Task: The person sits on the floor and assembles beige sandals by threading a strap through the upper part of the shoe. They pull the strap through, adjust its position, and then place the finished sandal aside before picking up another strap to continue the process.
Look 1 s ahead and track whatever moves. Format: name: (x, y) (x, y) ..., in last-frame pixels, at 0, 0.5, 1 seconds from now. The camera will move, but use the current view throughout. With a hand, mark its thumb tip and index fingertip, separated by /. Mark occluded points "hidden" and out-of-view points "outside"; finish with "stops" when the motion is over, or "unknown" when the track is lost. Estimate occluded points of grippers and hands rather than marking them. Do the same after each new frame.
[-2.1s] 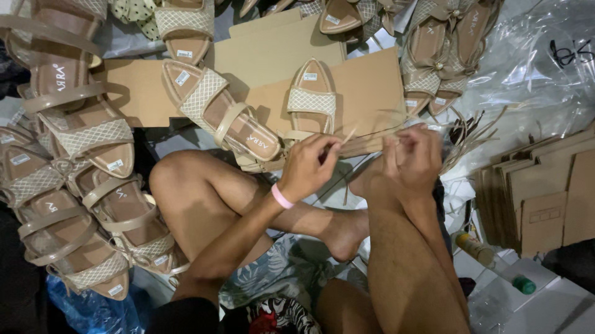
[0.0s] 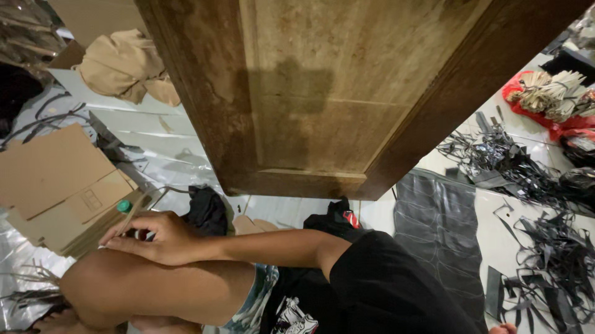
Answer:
thin beige sandal strap: (133, 211) (131, 215) (111, 247)
right hand: (114, 247)/(111, 247) (108, 250)/(105, 251) (97, 286)/(99, 282)

